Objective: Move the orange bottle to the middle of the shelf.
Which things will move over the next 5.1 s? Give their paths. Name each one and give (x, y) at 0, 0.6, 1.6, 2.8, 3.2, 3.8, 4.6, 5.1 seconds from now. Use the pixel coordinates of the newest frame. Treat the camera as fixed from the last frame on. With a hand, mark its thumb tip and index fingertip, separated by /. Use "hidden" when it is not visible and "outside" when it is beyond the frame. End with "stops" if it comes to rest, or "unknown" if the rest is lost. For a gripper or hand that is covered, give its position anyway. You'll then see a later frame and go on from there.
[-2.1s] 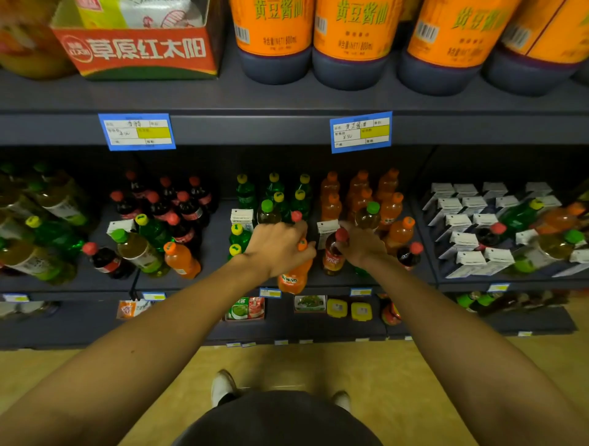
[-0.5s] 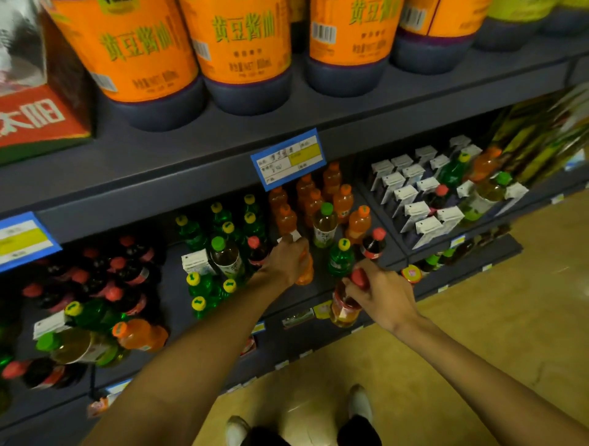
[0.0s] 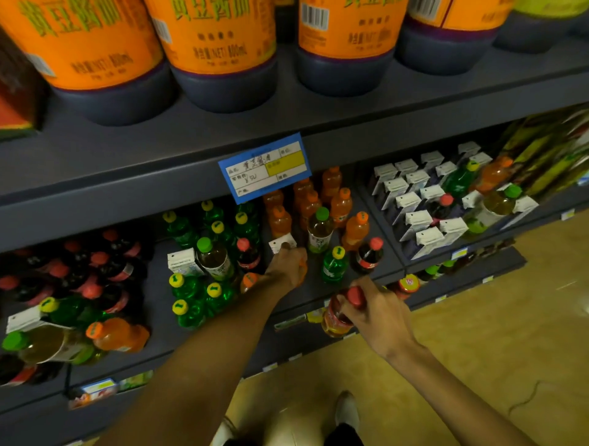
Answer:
red-capped iced tea bottle: (341, 315) (336, 313) (258, 350) outside outside outside outside outside
left hand: (301, 265)/(301, 262) (299, 270)/(303, 253) (216, 335)/(207, 340) outside outside outside outside outside
right hand: (340, 297)/(351, 290) (335, 297)/(346, 291) (230, 337)/(245, 321) outside outside outside outside outside

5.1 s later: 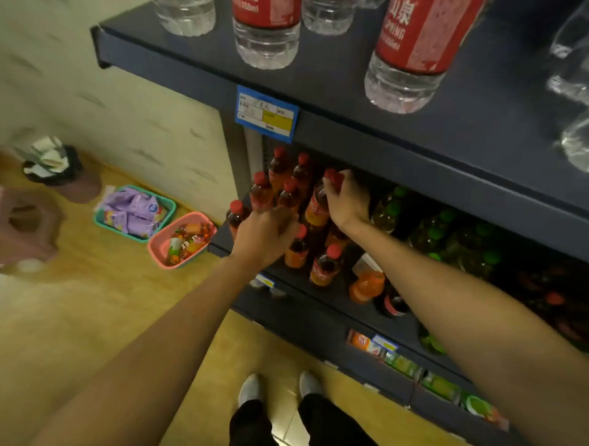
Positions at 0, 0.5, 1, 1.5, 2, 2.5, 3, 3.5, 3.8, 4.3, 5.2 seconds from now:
red-capped iced tea bottle: (319, 202) (311, 216) (310, 217) (317, 219) stops
small cola bottle: (394, 303) (394, 303) (394, 303) (394, 303) (394, 303) (394, 303) (394, 303) (394, 303) (409, 303) (400, 306) (432, 352)
left hand: (296, 219)/(288, 230) (268, 228)/(257, 239) (268, 228)/(255, 241) (295, 241)/(279, 253) (389, 307)/(377, 320) (428, 357)/(414, 369) (444, 351)/(442, 366) (442, 332)/(436, 324) (434, 320)/(440, 293) (409, 303)/(427, 284) (461, 351)/(455, 324)
right hand: (325, 177)/(336, 179) (310, 198)/(322, 198) (308, 205)/(318, 207) (327, 238)/(334, 226) (480, 345)/(483, 339) (527, 381)/(522, 376) (555, 391)/(552, 385) (547, 388)/(545, 380) (549, 393)/(549, 383) (577, 421)/(578, 411) (560, 422)/(562, 415)

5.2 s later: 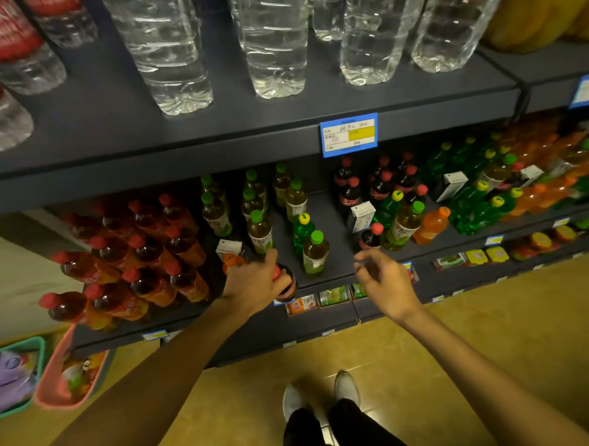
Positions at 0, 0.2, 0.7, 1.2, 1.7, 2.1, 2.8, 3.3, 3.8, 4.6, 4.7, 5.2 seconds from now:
small cola bottle: (283, 284) (311, 299) (361, 293) (418, 287) (410, 263) (398, 261) (409, 235) (404, 236) stops
green-capped green tea bottle: (404, 225) (404, 225) (404, 225) (404, 225) (404, 224) (407, 232) (481, 270) (478, 268) (469, 244) (317, 282) (300, 282) (268, 266)
left hand: (286, 270)/(276, 254) (319, 279)/(307, 266) (377, 274)/(365, 264) (443, 255)/(424, 248) (434, 235)/(413, 228) (419, 239)/(400, 231) (420, 226)/(412, 212) (409, 234)/(409, 215) (414, 241)/(405, 232) (273, 320)/(267, 312) (257, 321)/(252, 314) (222, 323)/(221, 321)
right hand: (356, 266)/(355, 260) (400, 279)/(398, 275) (456, 251)/(457, 248) (494, 217)/(490, 213) (418, 204)/(417, 188) (422, 217)/(427, 212) (508, 254)/(512, 244) (502, 252)/(508, 243) (495, 222)/(489, 219) (318, 262)/(321, 254) (296, 261)/(301, 254) (256, 252)/(269, 247)

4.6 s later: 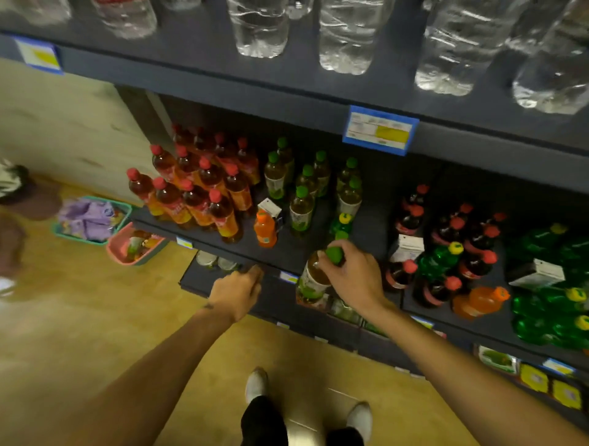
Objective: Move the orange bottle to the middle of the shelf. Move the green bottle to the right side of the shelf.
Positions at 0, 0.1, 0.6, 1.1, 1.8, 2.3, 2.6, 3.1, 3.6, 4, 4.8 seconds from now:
green-capped green tea bottle: (317, 275) (303, 267) (291, 241) (290, 240) (292, 239) (292, 239) (292, 239) (292, 239) hidden hidden hidden
orange soda bottle: (265, 229) (265, 229) (265, 229) (265, 229) (271, 231) (257, 246) (250, 288) (427, 386) outside outside outside
left hand: (259, 279)/(260, 272) (247, 272)/(249, 266) (224, 258)/(225, 257) (230, 249)/(230, 250) (260, 224)/(266, 203) (257, 239)/(255, 221) (258, 281)/(254, 263) (476, 398)/(454, 376) outside outside outside
right hand: (319, 252)/(328, 249) (302, 241)/(312, 240) (283, 220)/(297, 222) (280, 218)/(292, 220) (296, 212)/(306, 204) (315, 232)/(322, 228) (337, 248)/(339, 246) outside outside outside outside

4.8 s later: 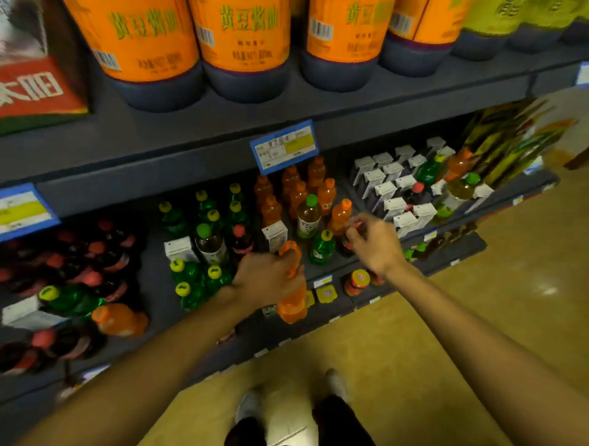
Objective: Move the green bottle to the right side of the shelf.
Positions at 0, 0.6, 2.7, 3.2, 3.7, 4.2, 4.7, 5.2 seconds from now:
orange soda bottle: (292, 296) (313, 270) (317, 216) (315, 219) (313, 222) (307, 223) stops
green-capped green tea bottle: (308, 217) (309, 217) (418, 212) (411, 220) (405, 226) (374, 252) (206, 377) outside
left hand: (299, 266)/(286, 262) (316, 240)/(297, 242) (323, 205)/(313, 192) unknown
right hand: (349, 227)/(347, 227) (313, 196)/(315, 190) (434, 185)/(434, 177) unknown

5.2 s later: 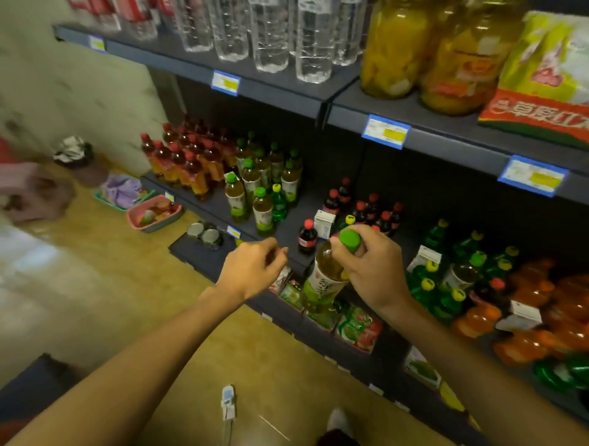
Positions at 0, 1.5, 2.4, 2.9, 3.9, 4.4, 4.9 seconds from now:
green-capped green tea bottle: (328, 274) (189, 158) (198, 171) (201, 172) (203, 165) stops
left hand: (286, 248)/(272, 263) (191, 160)/(188, 163) (186, 160)/(176, 162) (189, 160)/(177, 162) (216, 140)/(206, 145) (229, 157)/(218, 161) (230, 168)/(221, 169)
right hand: (333, 239)/(342, 247) (196, 147)/(203, 151) (201, 163)/(211, 168) (202, 164)/(212, 169) (259, 167)/(263, 170) (271, 178)/(280, 180) (270, 188)/(283, 189)

